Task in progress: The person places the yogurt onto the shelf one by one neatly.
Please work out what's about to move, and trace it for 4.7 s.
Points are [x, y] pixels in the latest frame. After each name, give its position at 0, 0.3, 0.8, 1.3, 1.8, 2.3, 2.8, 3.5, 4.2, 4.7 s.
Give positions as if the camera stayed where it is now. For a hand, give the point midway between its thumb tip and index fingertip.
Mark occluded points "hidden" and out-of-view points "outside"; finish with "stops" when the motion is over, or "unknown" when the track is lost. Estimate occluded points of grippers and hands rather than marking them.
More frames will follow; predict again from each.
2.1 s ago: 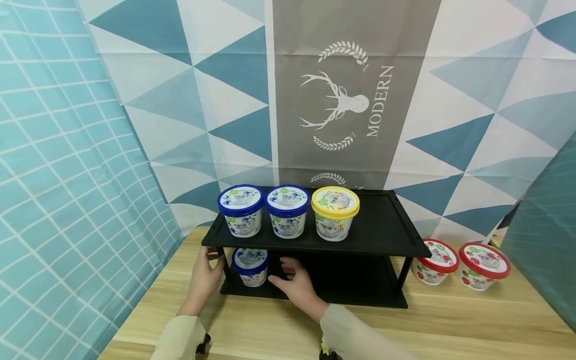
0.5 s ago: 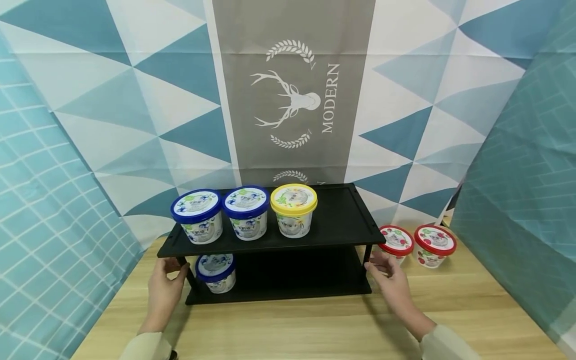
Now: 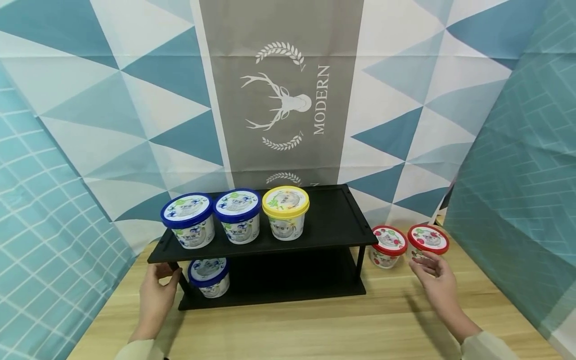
right hand: [415, 258] [435, 258] [452, 258] [449, 257] [448, 254] [440, 252] [434, 249] [428, 246] [432, 249] [436, 253]

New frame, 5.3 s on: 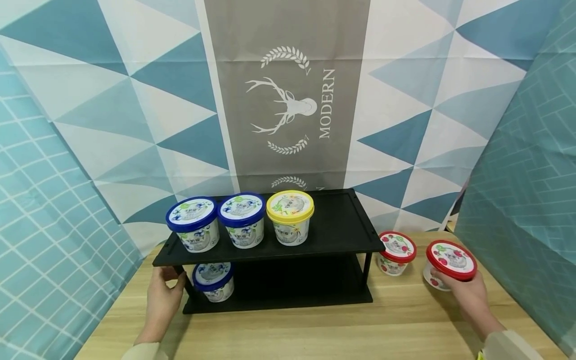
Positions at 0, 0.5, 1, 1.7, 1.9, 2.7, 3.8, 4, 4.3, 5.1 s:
red-lidded yogurt tub: [448, 266] [443, 270] [435, 276] [424, 285] [422, 285] [409, 289] [389, 291] [386, 292] [381, 292] [368, 290]
right hand: [452, 267] [448, 270] [439, 279] [427, 288] [424, 289] [409, 293] [389, 296] [385, 296] [379, 296] [367, 294]

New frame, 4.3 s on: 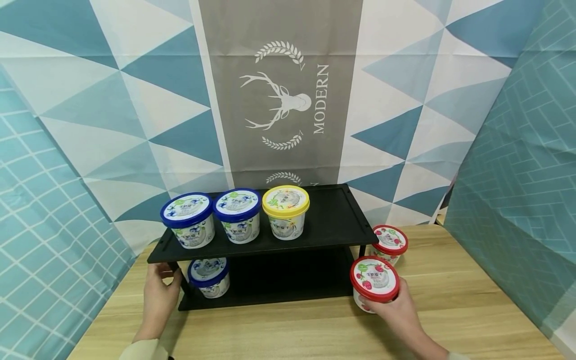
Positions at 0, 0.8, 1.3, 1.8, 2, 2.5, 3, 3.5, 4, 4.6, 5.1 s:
red-lidded yogurt tub: [374, 284] [362, 282] [356, 281] [350, 280] [348, 280] [343, 278] [335, 275] [330, 273] [326, 275] [319, 274] [316, 274]
right hand: [373, 287] [362, 286] [355, 284] [349, 283] [346, 283] [340, 281] [332, 279] [327, 277] [321, 277] [316, 277] [312, 276]

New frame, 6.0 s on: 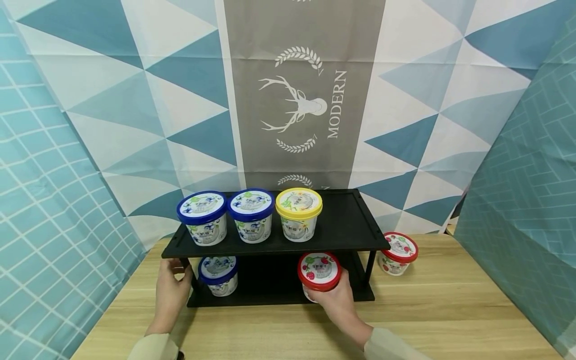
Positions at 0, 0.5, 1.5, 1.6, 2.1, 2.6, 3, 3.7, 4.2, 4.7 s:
red-lidded yogurt tub: [320, 276] [315, 276] [307, 274] [306, 274] [302, 274] [296, 274] [292, 273] [286, 272] [281, 270] [275, 271]
right hand: [315, 278] [311, 278] [302, 276] [302, 276] [297, 275] [292, 274] [287, 273] [280, 271] [275, 269] [269, 268]

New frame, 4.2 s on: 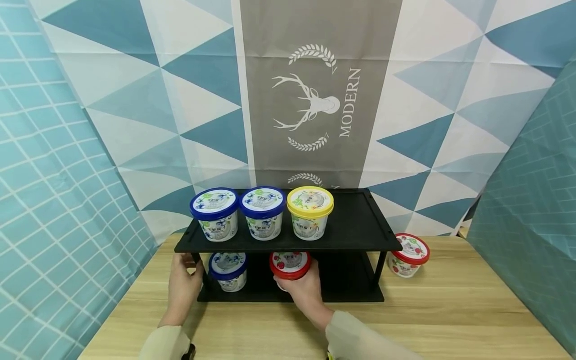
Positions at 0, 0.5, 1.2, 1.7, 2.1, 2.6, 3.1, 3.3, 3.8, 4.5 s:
red-lidded yogurt tub: [291, 268] [284, 269] [281, 269] [277, 268] [276, 267] [272, 267] [270, 268] stops
right hand: [284, 267] [279, 266] [275, 266] [270, 266] [270, 266] [265, 265] [264, 269] [266, 273] [266, 274] [293, 269]

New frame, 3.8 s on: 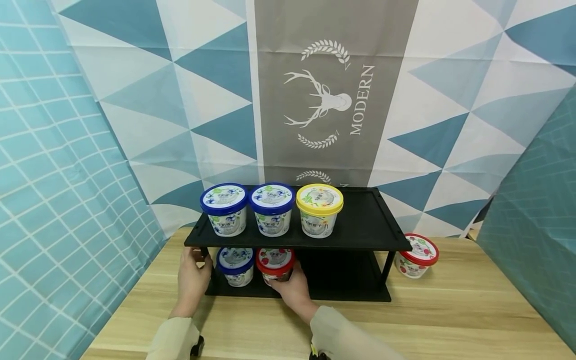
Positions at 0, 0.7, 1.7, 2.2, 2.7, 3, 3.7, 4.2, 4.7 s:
right hand: [273, 270] [300, 266] [360, 267] [408, 275] [441, 278] [437, 274] [423, 263] [415, 258] [415, 255]

